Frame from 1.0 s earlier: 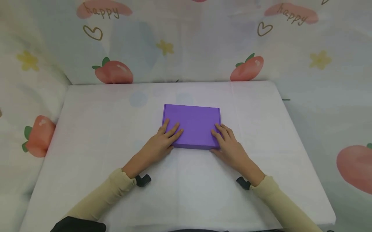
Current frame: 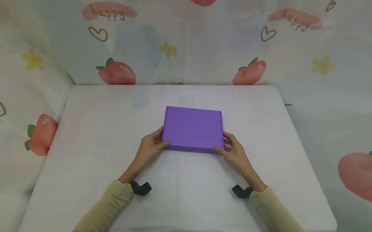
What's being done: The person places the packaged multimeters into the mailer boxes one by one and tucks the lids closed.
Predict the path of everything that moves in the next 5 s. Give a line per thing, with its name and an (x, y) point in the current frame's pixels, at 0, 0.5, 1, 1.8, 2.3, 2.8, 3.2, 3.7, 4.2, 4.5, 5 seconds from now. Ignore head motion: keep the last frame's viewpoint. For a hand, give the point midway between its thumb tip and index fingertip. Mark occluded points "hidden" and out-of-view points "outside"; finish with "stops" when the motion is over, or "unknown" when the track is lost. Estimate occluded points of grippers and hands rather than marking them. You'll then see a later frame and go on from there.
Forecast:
left hand: (173, 134) (172, 138) (172, 138) (182, 139) (194, 141) stops
right hand: (225, 139) (225, 143) (225, 143) (214, 140) (206, 140) stops

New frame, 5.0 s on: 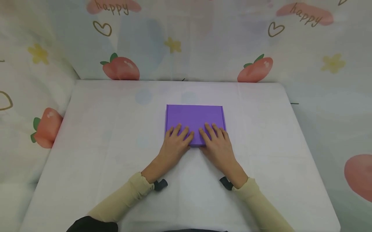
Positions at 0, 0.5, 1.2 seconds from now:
left hand: (198, 140) (195, 140) (177, 135)
right hand: (207, 139) (209, 139) (228, 137)

